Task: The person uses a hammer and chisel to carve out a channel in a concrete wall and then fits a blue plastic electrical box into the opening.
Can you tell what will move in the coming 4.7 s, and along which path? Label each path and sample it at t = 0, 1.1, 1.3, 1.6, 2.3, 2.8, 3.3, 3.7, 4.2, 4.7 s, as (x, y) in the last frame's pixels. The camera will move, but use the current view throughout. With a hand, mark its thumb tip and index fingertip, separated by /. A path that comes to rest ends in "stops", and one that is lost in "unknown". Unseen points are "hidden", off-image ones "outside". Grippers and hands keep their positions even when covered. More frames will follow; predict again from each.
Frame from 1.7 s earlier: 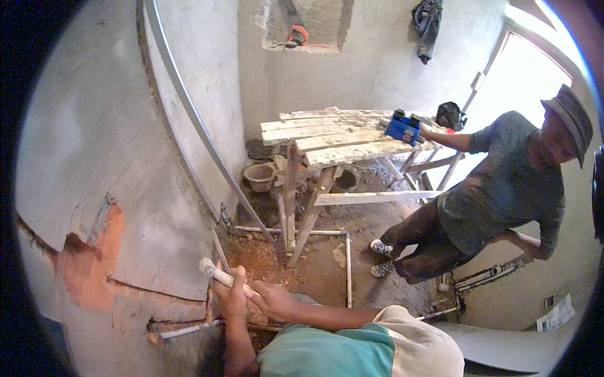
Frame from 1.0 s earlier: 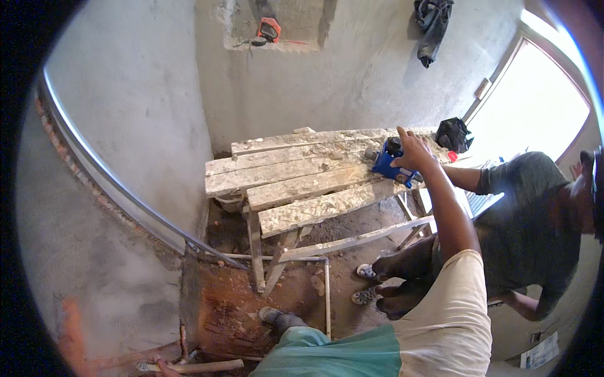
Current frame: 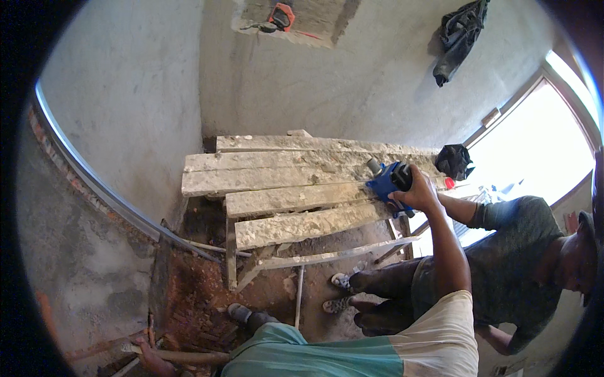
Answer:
blue shower mixer valve box: (390, 184) (129, 331) (112, 361) outside (98, 356) (80, 345) hidden hidden hidden hidden
wooden-handled hammer: (175, 356) (182, 355) outside outside outside outside outside hidden hidden hidden
steel rebar chisel: hidden (128, 314) (104, 357) outside (88, 362) hidden hidden hidden hidden hidden
left hand: (142, 343)/(142, 338) (155, 334)/(148, 315) (128, 368)/(122, 356) outside (98, 366)/(101, 362) outside/(98, 372) unknown
right hand: (395, 196)/(410, 171) (147, 347)/(135, 291) outside/(99, 345) unknown

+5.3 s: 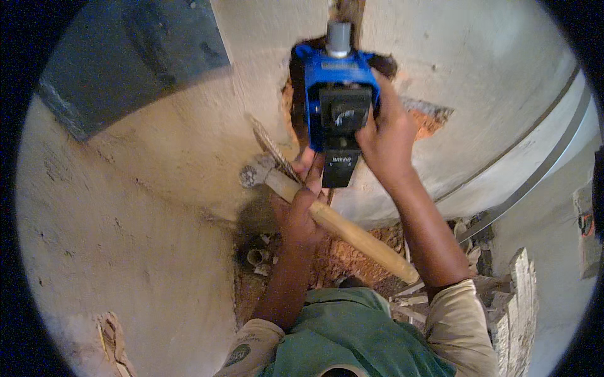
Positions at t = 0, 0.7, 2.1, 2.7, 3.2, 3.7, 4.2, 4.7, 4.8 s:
blue shower mixer valve box: (340, 102) (327, 109) (351, 100) (344, 95) (356, 92) (301, 110) (302, 113) (286, 120) (283, 119)
wooden-handled hammer: (326, 217) (319, 218) (342, 214) (336, 199) (338, 202) (320, 211) (306, 209) (300, 212) (300, 211)
steel rebar chisel: (278, 156) (276, 164) (312, 166) (299, 154) (293, 162) (275, 173) hidden hidden hidden
left hand: (314, 185)/(300, 167) (301, 190)/(292, 168) (348, 188)/(336, 185) (345, 175)/(324, 173) (349, 177)/(327, 176) (314, 186)/(297, 183) (312, 183)/(290, 179) (305, 188)/(277, 183) (306, 188)/(278, 182)
right hand: (364, 98)/(373, 81) (353, 101)/(363, 98) (381, 110)/(388, 98) (386, 93)/(391, 85) (389, 119)/(393, 111) (358, 178)/(356, 172) (352, 153)/(343, 161) (343, 152)/(329, 155) (338, 152)/(326, 152)

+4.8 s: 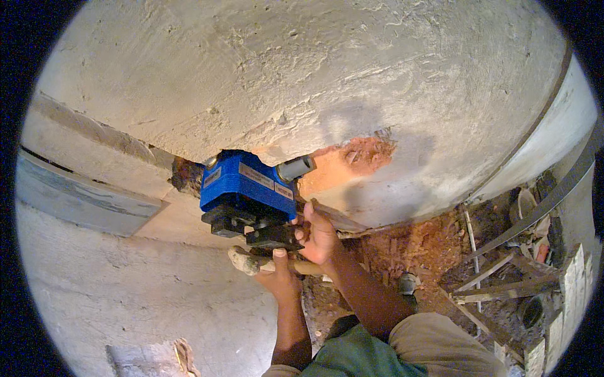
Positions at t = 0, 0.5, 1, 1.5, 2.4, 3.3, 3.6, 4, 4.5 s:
blue shower mixer valve box: (247, 193) (245, 190) (243, 183) (251, 176) (249, 172) (241, 165) (253, 182) (302, 258) hidden
wooden-handled hammer: (285, 265) (293, 264) (299, 260) (299, 259) (317, 245) (286, 283) (280, 291) (285, 295) (335, 295)
left hand: (282, 248)/(267, 242) (281, 247)/(270, 240) (277, 244)/(271, 236) (279, 240)/(278, 230) (283, 227)/(292, 215) (272, 263)/(269, 261) (260, 271)/(259, 269) (271, 273)/(268, 269) (321, 273)/(323, 263)
right hand: (309, 204)/(302, 204) (299, 203)/(292, 204) (280, 249)/(292, 216) (285, 246)/(318, 211) (227, 214)/(255, 186) (233, 207)/(256, 180) (241, 222)/(265, 206) (274, 291)/(351, 287) unknown

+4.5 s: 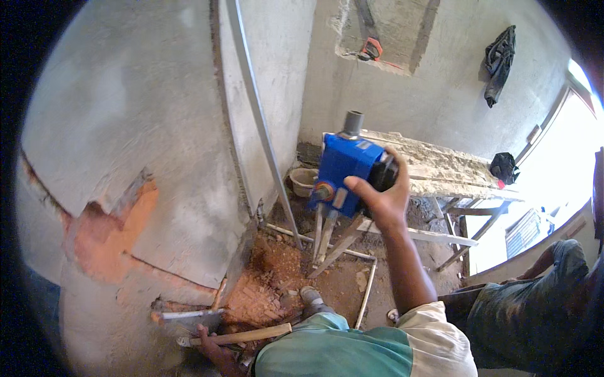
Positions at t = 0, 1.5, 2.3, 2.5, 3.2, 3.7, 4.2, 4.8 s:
blue shower mixer valve box: (349, 173) (405, 165) stops
wooden-handled hammer: (231, 337) (252, 278) (292, 272) (304, 293) (237, 312) (270, 333) (270, 286) (265, 302)
steel rebar chisel: hidden hidden (157, 241) (154, 236) (148, 230) (147, 226) (158, 224) (157, 224)
left hand: (202, 329)/(200, 327) (224, 256)/(222, 261) (139, 229)/(147, 226) (137, 223)/(144, 223) (128, 215)/(133, 218) (128, 216)/(130, 215) (138, 213)/(147, 212) (132, 214)/(139, 214)
right hand: (348, 182)/(383, 151) (335, 204)/(326, 191) (289, 299)/(286, 272) (300, 324)/(293, 285) (222, 334)/(222, 313) (259, 345)/(236, 321) (268, 305)/(263, 285) (240, 314)/(240, 300)

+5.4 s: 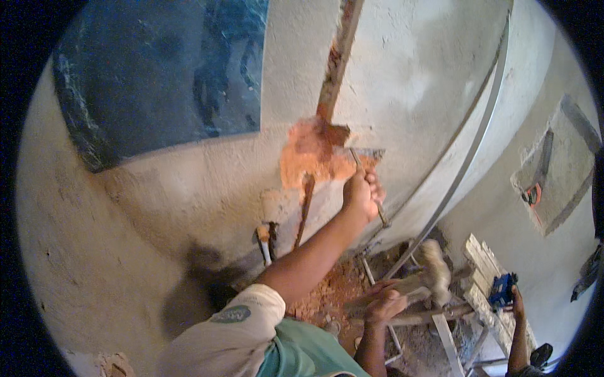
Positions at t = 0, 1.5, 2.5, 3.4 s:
wooden-handled hammer: (404, 287) (407, 263) (392, 263) (396, 256)
steel rebar chisel: (370, 188) (373, 180) (370, 178) (373, 170)
left hand: (363, 166)/(372, 172) (369, 163)/(369, 167) (364, 159)/(366, 163) (371, 156)/(370, 159)
right hand: (393, 294)/(388, 286) (404, 267)/(400, 269) (394, 273)/(391, 273) (407, 262)/(403, 259)

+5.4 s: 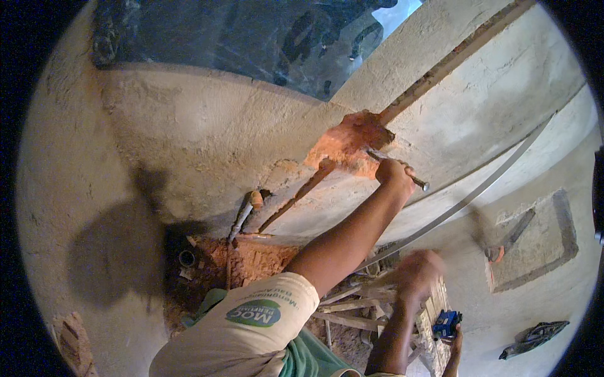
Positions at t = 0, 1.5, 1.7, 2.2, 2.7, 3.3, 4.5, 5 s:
wooden-handled hammer: (415, 273) (462, 303) (409, 272) (389, 300) (317, 292) (334, 243) (299, 262) (317, 245)
steel rebar chisel: (397, 169) (399, 181) (390, 179) (359, 189) (344, 173) (354, 166) (334, 167) (339, 165)
left hand: (388, 160)/(391, 164) (390, 161)/(397, 168) (383, 165)/(390, 173) (365, 175)/(365, 183) (353, 161)/(351, 166) (356, 162)/(356, 166) (345, 159)/(351, 162) (348, 156)/(353, 160)
right hand: (424, 263)/(422, 265) (432, 277)/(426, 276) (409, 271)/(395, 277) (376, 306)/(370, 300) (308, 285)/(332, 273) (319, 252)/(336, 253) (298, 262)/(320, 257) (301, 256)/(322, 254)

